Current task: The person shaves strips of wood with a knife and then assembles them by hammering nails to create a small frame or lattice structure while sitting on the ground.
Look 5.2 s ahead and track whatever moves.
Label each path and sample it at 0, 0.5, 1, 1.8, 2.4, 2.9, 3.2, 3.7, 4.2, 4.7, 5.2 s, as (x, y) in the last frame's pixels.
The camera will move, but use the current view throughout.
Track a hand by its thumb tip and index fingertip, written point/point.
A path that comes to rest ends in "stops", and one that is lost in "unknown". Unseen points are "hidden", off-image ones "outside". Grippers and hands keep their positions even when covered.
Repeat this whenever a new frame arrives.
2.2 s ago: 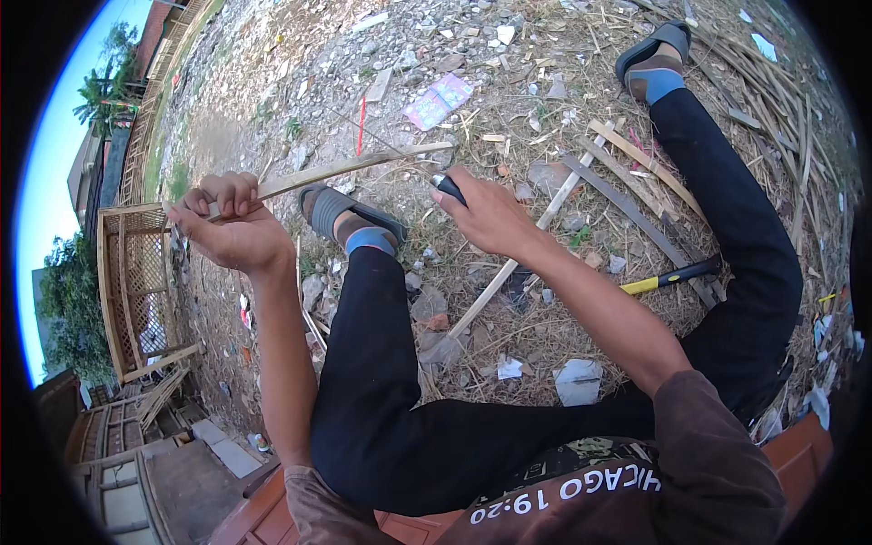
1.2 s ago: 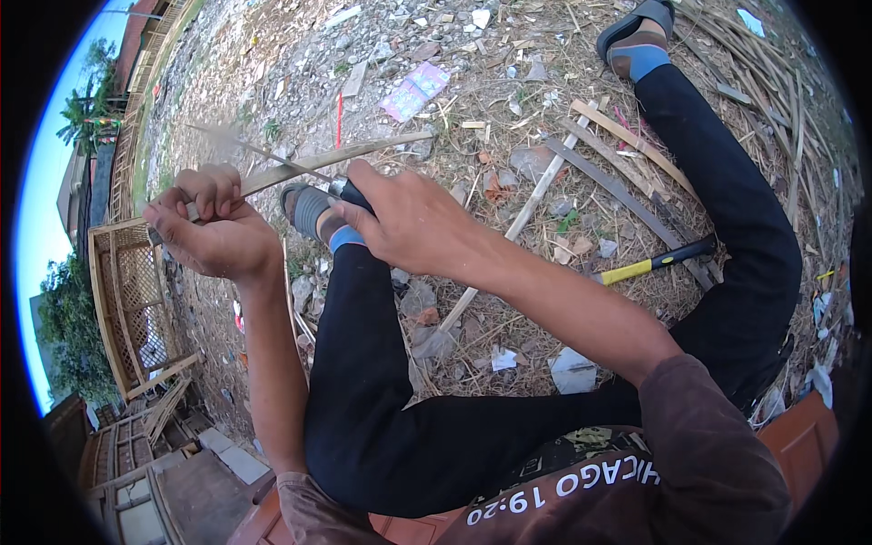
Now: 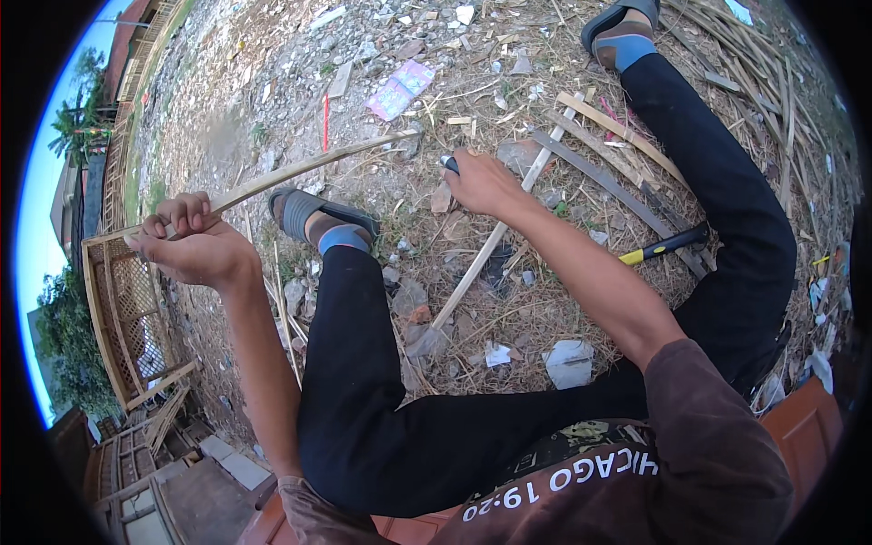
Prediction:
long thin bamboo strip: (283, 173) (287, 176) (277, 180) (287, 167) (287, 171) (286, 171) (282, 178) (283, 175) (293, 149) (353, 130) (311, 15)
black-handled knife: (439, 158) (371, 173) (303, 190) (432, 153) (439, 159) (449, 163) (360, 196) (340, 201) (477, 110) (550, 68) outside
left hand: (128, 243)/(168, 230) (136, 246)/(166, 227) (135, 239)/(164, 224) (140, 226)/(167, 217) (145, 227)/(166, 218) (143, 227)/(166, 216) (140, 238)/(164, 223) (146, 221)/(160, 212) (118, 279)/(141, 269) (163, 252)/(177, 232) (295, 27)/outside
right hand: (446, 176)/(463, 171) (378, 204)/(396, 194) (350, 210)/(367, 194) (433, 187)/(443, 178) (456, 186)/(464, 176) (460, 183)/(467, 173) (384, 229)/(403, 219) (365, 232)/(387, 223) (460, 135)/(469, 150) (507, 58)/(515, 70) outside

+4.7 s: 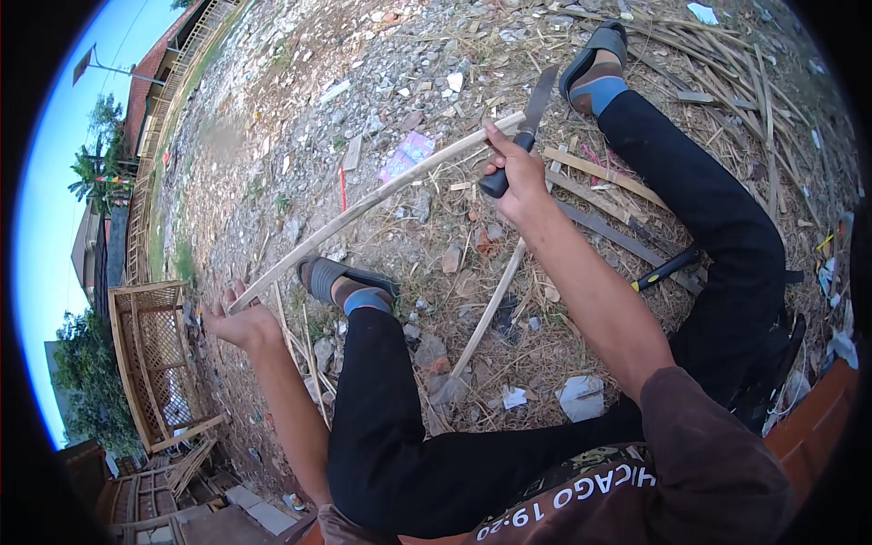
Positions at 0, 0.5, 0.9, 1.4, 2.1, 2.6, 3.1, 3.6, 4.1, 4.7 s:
long thin bamboo strip: (365, 204) (318, 127) (234, 145) (293, 195) (299, 222) (298, 226) (305, 221) (300, 230) (303, 230) (288, 213)
black-handled knife: (527, 128) outside (341, 64) (381, 238) (373, 257) (336, 255) (368, 248) (373, 252) (422, 252) (393, 226)
left hand: (202, 306)/(214, 289) (308, 136)/(298, 100) (214, 128)/(226, 111) (255, 185)/(249, 174) (216, 213)/(220, 211) (209, 217)/(214, 205) (219, 210)/(223, 208) (210, 220)/(215, 223) (208, 220)/(211, 218) (206, 211)/(203, 211)
right hand: (488, 126)/(499, 135) (305, 23)/(359, 14) (336, 102)/(362, 94) (396, 268)/(401, 241) (391, 294)/(401, 279) (364, 291)/(378, 271) (388, 289)/(403, 276) (392, 283)/(405, 268) (427, 279)/(439, 267) (403, 254)/(410, 234)

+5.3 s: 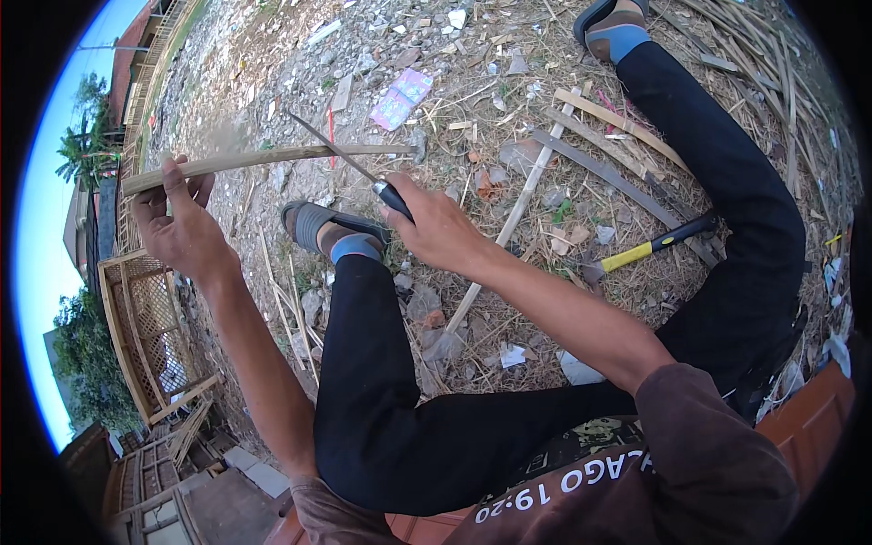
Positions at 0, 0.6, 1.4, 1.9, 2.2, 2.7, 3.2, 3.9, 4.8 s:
long thin bamboo strip: (270, 155) (278, 152) (274, 163) (267, 169) (270, 170) (267, 169) (268, 169) (270, 179) (275, 168)
black-handled knife: (365, 173) (414, 159) (457, 179) (455, 189) (369, 198) (313, 202) (296, 192) (318, 187) (414, 160)
left hand: (168, 163)/(169, 165) (169, 154)/(170, 160) (169, 172)/(169, 176) (165, 184)/(167, 189) (170, 184)/(154, 188) (141, 199)/(157, 194) (149, 191)/(169, 194) (144, 207)/(164, 207) (149, 202)/(167, 206)
right hand: (392, 211)/(398, 185) (428, 183)/(431, 163) (467, 195)/(471, 185) (465, 208)/(473, 200) (392, 229)/(396, 200) (350, 248)/(355, 210) (333, 235)/(333, 195) (365, 214)/(369, 191) (436, 185)/(441, 173)

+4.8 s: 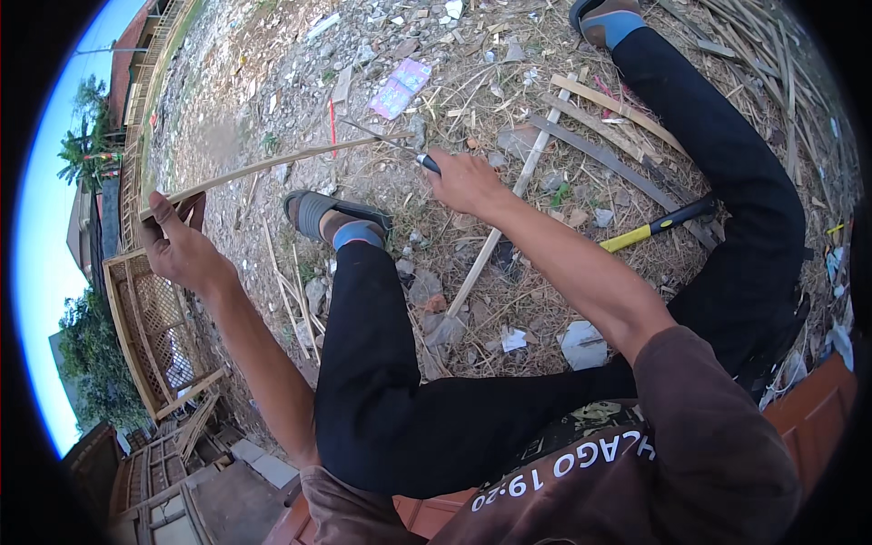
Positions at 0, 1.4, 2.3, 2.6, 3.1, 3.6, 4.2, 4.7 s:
black-handled knife: (409, 150) (464, 170) (331, 184) (293, 194) (316, 180) (340, 157) (348, 161) (374, 151)
left hand: (153, 199)/(170, 202) (152, 205)/(169, 200) (152, 211)/(170, 200) (154, 199)/(174, 193) (153, 217)/(173, 212) (155, 202)/(175, 196) (154, 210)/(172, 206) (151, 203)/(173, 199)
right hand: (430, 173)/(435, 161) (478, 187)/(484, 177) (340, 230)/(342, 201) (338, 223)/(345, 199) (340, 214)/(351, 193) (368, 186)/(382, 172) (373, 191)/(385, 182) (397, 178)/(409, 169)

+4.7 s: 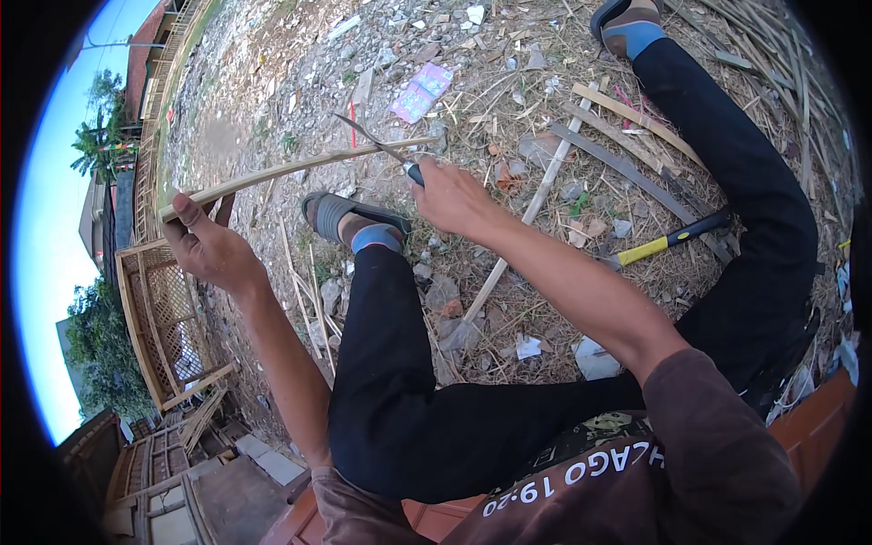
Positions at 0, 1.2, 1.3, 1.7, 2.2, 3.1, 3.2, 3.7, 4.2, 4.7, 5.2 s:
black-handled knife: (395, 155) (386, 168) (363, 179) (412, 170) (451, 163) (451, 165) (451, 161) (467, 164) (424, 164) (428, 162) (414, 173)
left hand: (170, 199)/(192, 196) (170, 210)/(189, 209) (165, 214)/(185, 212) (168, 208)/(183, 207) (170, 207)/(185, 204) (173, 213)/(186, 208) (174, 213)/(187, 207) (173, 208)/(187, 203) (175, 217)/(190, 208) (177, 213)/(196, 201) (169, 213)/(188, 202)
right hand: (417, 184)/(429, 175) (421, 196)/(432, 185) (402, 208)/(407, 193) (445, 205)/(455, 193) (472, 193)/(479, 181) (462, 188)/(472, 184) (463, 180)/(472, 180) (482, 189)/(490, 182) (436, 185)/(443, 178) (441, 188)/(449, 182) (441, 190)/(449, 190)

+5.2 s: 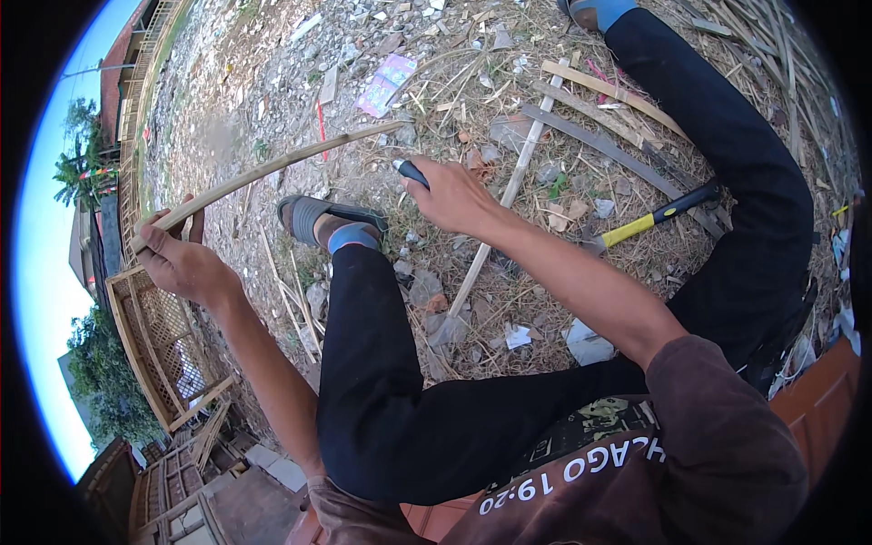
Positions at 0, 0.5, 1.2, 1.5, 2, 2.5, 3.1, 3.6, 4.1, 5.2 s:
black-handled knife: (392, 161) (456, 146) (273, 199) (354, 158) (246, 200) (323, 163) (364, 147) (347, 154) (376, 149) (396, 140)
left hand: (142, 228)/(162, 213) (148, 217)/(169, 204) (151, 237)/(172, 219) (147, 225)/(170, 207) (150, 215)/(170, 201) (153, 217)/(173, 208) (155, 213)/(176, 205) (150, 228)/(165, 215) stops
right hand: (422, 176)/(430, 175) (453, 160)/(458, 161) (327, 218)/(333, 204) (367, 180)/(378, 173) (315, 217)/(323, 200) (344, 190)/(352, 176) (371, 179)/(377, 162) (363, 190)/(371, 177) (392, 176)/(404, 166) (401, 173)/(414, 161)

